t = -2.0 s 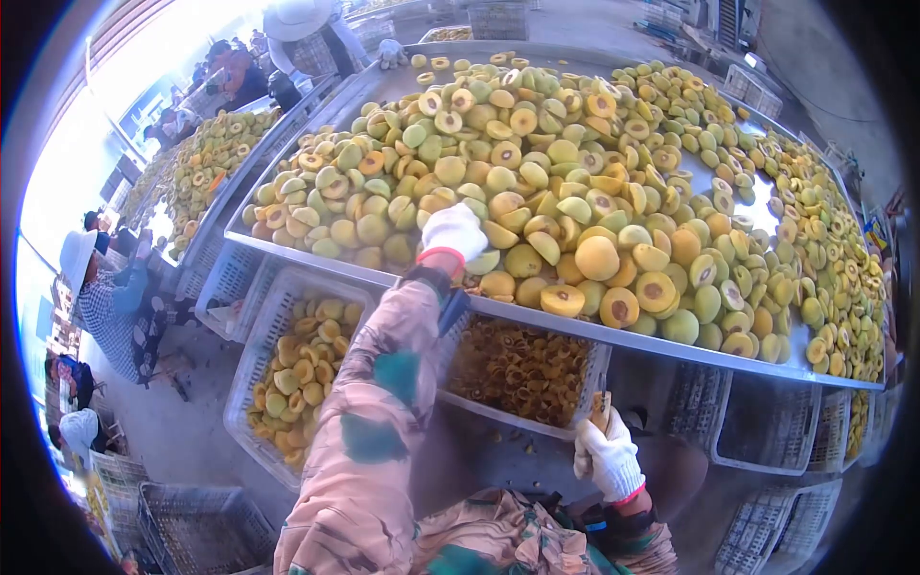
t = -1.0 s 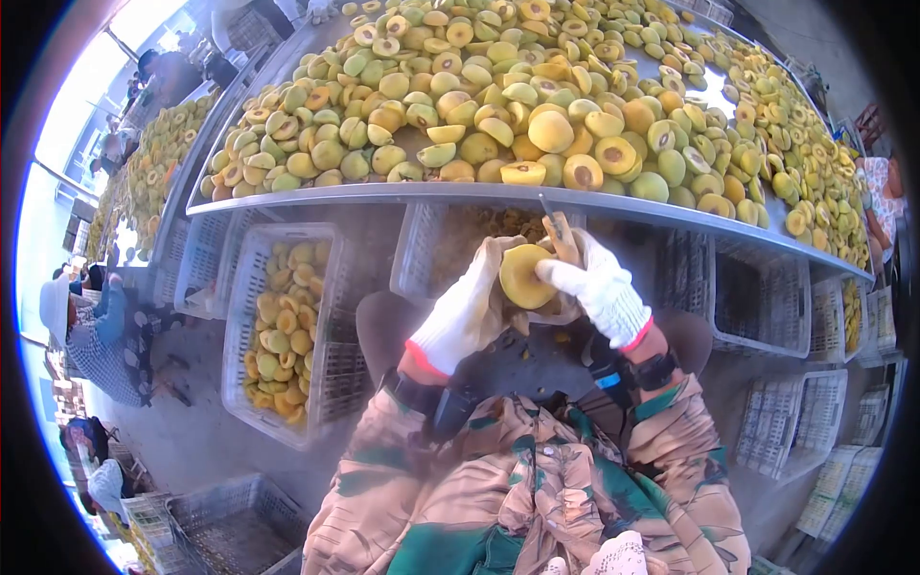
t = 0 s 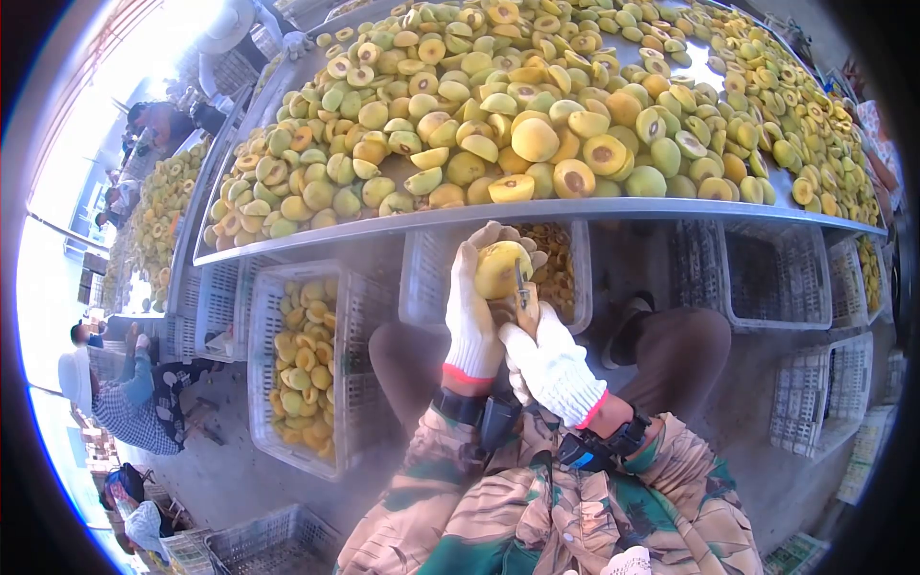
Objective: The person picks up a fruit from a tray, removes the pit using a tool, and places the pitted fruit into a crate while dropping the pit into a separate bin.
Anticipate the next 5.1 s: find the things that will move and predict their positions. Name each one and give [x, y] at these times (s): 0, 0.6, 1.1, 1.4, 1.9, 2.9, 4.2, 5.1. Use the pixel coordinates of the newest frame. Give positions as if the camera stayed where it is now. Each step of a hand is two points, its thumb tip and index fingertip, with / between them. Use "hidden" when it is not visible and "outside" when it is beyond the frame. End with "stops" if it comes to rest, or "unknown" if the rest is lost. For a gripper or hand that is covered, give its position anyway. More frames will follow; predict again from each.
wooden-handled pitting knife: [526, 300] [525, 320] [525, 325] [518, 323] [521, 331] [531, 310] [540, 277] [534, 302]
yellow peach half: [502, 270] [512, 290] [520, 293] [517, 292] [522, 299] hidden hidden hidden
large orange-yellow peach half: [535, 139] [535, 139] [535, 139] [535, 139] [535, 139] [535, 139] [493, 248] [506, 278]
left hand: [466, 246]/[498, 230] [473, 252]/[520, 257] [481, 244]/[527, 264] [472, 251]/[518, 262] [480, 252]/[532, 270] [301, 390]/[284, 393] [435, 225]/[496, 210] [479, 246]/[515, 244]
right hand: [503, 329]/[513, 324] [510, 352]/[514, 348] [510, 354]/[517, 354] [512, 356]/[516, 361] [511, 365]/[518, 363] [524, 330]/[532, 328] [529, 317]/[535, 309] [524, 337]/[535, 332]

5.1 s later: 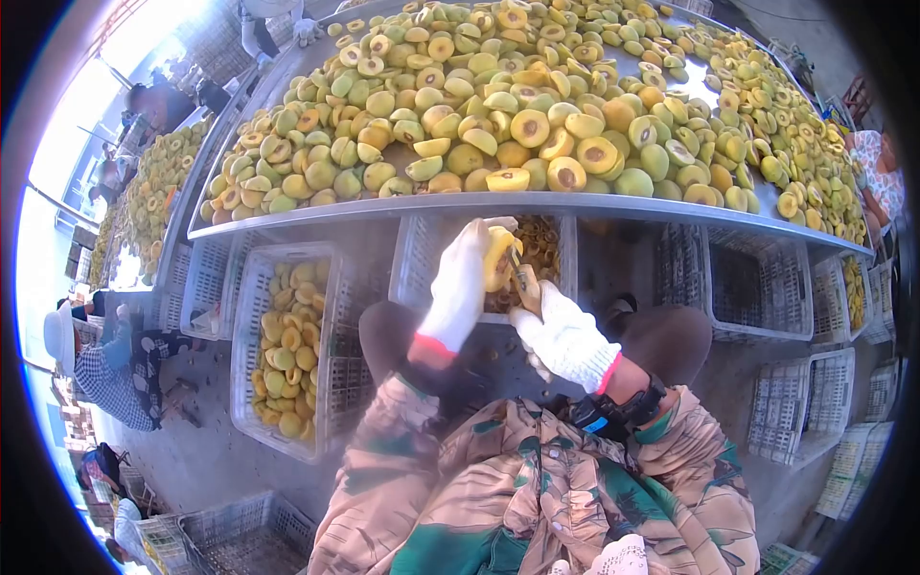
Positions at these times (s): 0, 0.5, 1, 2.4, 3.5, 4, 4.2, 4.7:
wooden-handled pitting knife: [525, 282] [537, 280] [545, 272] [543, 286] [530, 296] [533, 289] [532, 294] [519, 294]
large orange-yellow peach half: [499, 259] [520, 246] [507, 255] [523, 263] [522, 270] [531, 262] [528, 267] [518, 259]
left hand: [477, 225]/[510, 226] [497, 221]/[519, 229] [477, 217]/[515, 224] [516, 221]/[532, 243] [487, 215]/[524, 238] [495, 209]/[539, 233] [489, 212]/[532, 237] [478, 211]/[526, 225]
right hand: [514, 314]/[524, 312] [521, 313]/[527, 315] [526, 304]/[540, 297] [528, 320]/[533, 322] [517, 327]/[527, 329] [521, 323]/[527, 324] [525, 323]/[526, 328] [523, 326]/[526, 334]

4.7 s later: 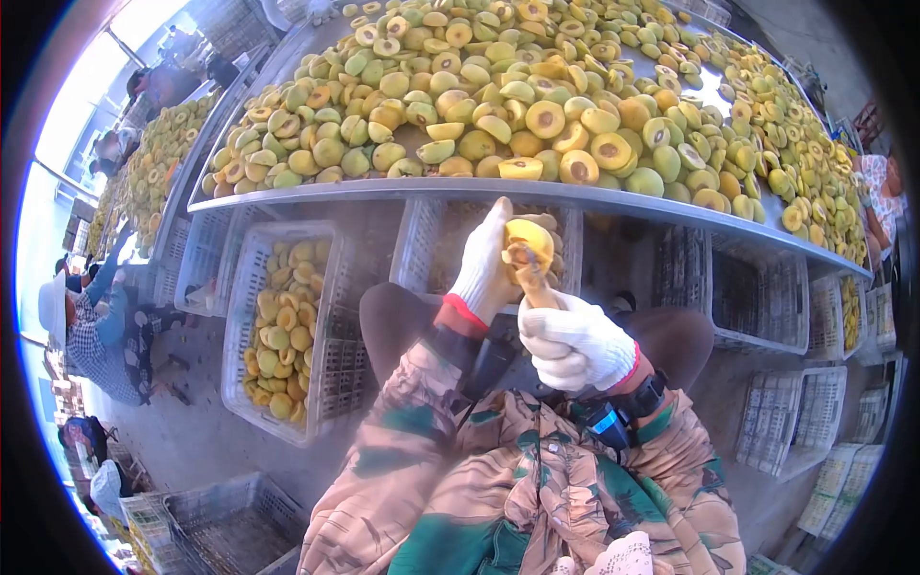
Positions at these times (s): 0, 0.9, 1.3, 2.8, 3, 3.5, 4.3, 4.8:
wooden-handled pitting knife: [532, 282] [508, 235] [517, 233] [549, 246] [575, 248] [630, 215] [667, 220] [634, 221]
large orange-yellow peach half: [528, 249] [485, 238] [471, 260] hidden hidden hidden hidden hidden
left hand: [491, 197]/[538, 215] [459, 236]/[475, 222] [440, 252]/[446, 246] [326, 257]/[329, 247] [460, 170]/[452, 155] [532, 166]/[510, 145] [533, 175]/[534, 139] [522, 157]/[515, 133]
right hand: [535, 315]/[536, 323] [485, 255]/[494, 250] [494, 269]/[492, 261] [552, 263]/[551, 246] [573, 268]/[585, 262] [628, 237]/[614, 233] [653, 241]/[649, 234] [615, 246]/[611, 238]

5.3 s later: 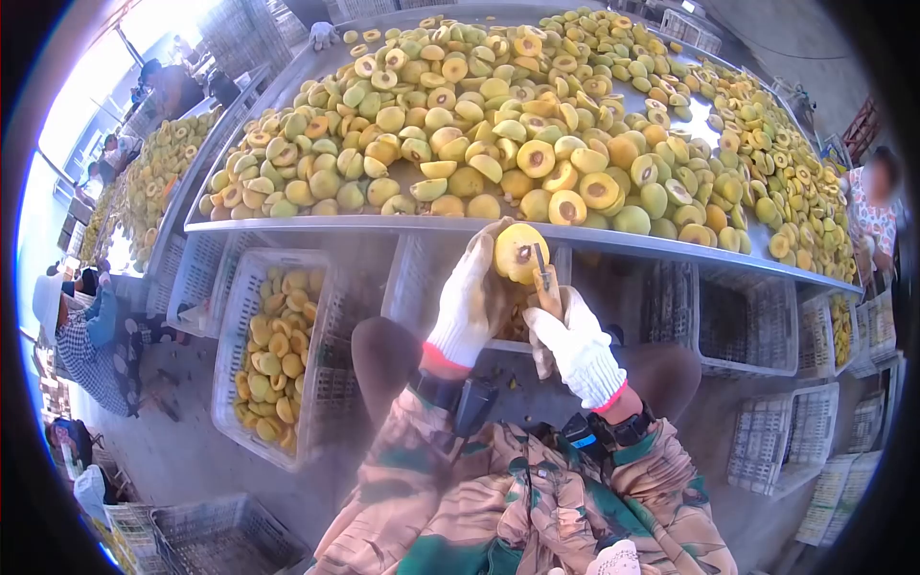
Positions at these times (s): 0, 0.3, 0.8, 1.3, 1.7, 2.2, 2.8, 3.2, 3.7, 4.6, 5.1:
wooden-handled pitting knife: [546, 283] [547, 284] [528, 302] [525, 312] [525, 312] [531, 328] [533, 323] [524, 328] [524, 328] [515, 306] [522, 312]
golden peach half: [520, 253] [506, 278] [498, 283] [499, 288] [502, 289] [514, 305] [520, 304] [519, 304] [521, 302] [298, 362] hidden
left hand: [472, 231]/[508, 224] [462, 231]/[515, 243] [457, 245]/[503, 244] [459, 250]/[507, 250] [461, 260]/[505, 255] [490, 247]/[533, 274] [487, 252]/[526, 280] [488, 248]/[526, 281] [489, 242]/[532, 276] [285, 359]/[290, 350] [321, 220]/[316, 205]
right hand: [530, 312]/[537, 306] [529, 315]/[546, 302] [517, 333]/[534, 317] [513, 343]/[530, 320] [514, 343]/[533, 323] [527, 356]/[539, 348] [520, 352]/[533, 354] [514, 360]/[523, 362] [522, 354]/[527, 363] [513, 324]/[520, 320] [513, 330]/[530, 327]

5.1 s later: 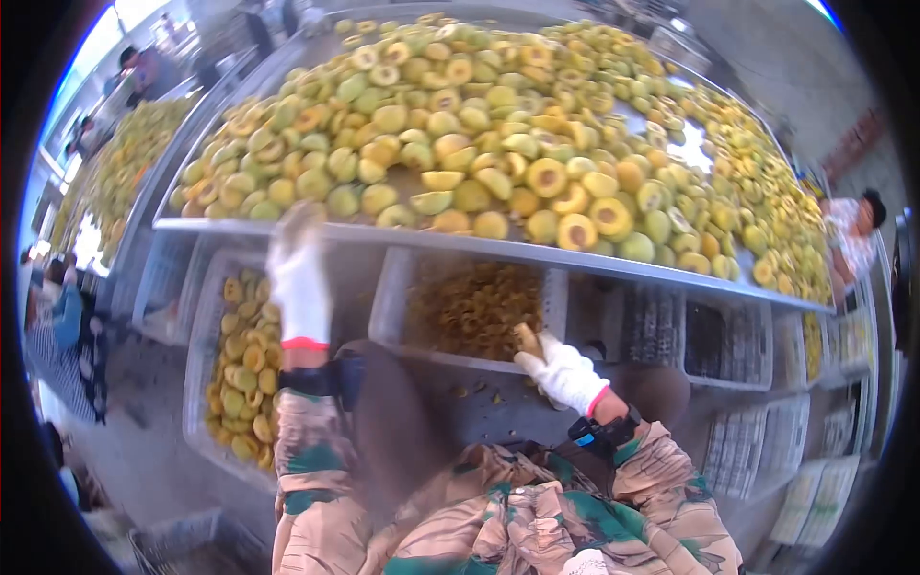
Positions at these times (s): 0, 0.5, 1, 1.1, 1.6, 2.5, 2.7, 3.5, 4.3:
wooden-handled pitting knife: [528, 339] [632, 337] [586, 302] [575, 309] [547, 335] [555, 352] [553, 354] [515, 350] [554, 325]
orange-yellow peach half: [576, 233] [563, 246] [545, 263] [535, 279] [521, 304] [533, 319] [534, 318] [462, 307] hidden
left hand: [318, 235]/[311, 215] [588, 236]/[592, 222] [539, 238]/[551, 233] [515, 245]/[534, 245] [511, 262]/[528, 273] [524, 264]/[550, 294] [523, 270]/[546, 293] [436, 270]/[457, 290] [449, 194]/[424, 186]
right hand: [520, 359]/[534, 353] [622, 355]/[621, 352] [576, 336]/[573, 332] [561, 338]/[560, 336] [534, 364]/[532, 365] [547, 380]/[546, 385] [548, 385]/[548, 391] [528, 372]/[527, 386] [547, 346]/[553, 354]

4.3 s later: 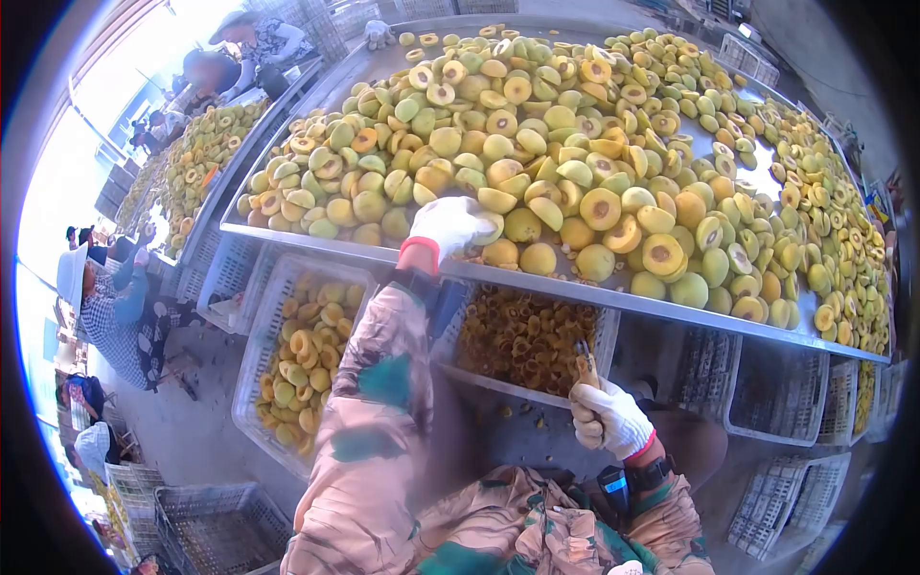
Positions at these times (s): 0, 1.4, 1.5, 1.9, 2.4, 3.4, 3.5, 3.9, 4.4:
wooden-handled pitting knife: [586, 368] [577, 388] [574, 389] [580, 385] [578, 389] [564, 393] [565, 396] [563, 404] [566, 411]
greenish peach half: [486, 227] [552, 351] [555, 350] [568, 349] [551, 353] [558, 354] [555, 358] [561, 363] [568, 368]
left hand: [496, 225]/[475, 214] [528, 313]/[552, 312] [531, 318]/[553, 313] [546, 319]/[566, 316] [526, 314]/[565, 314] [543, 322]/[570, 330] [547, 315]/[572, 336] [545, 313]/[578, 339] [555, 309]/[584, 349]
right hand: [576, 389]/[582, 398] [555, 416]/[560, 420] [550, 416]/[556, 420] [556, 413]/[556, 414] [553, 415]/[556, 414] [542, 422]/[543, 420] [542, 423]/[544, 422] [542, 427]/[549, 433] [548, 438]/[550, 442]

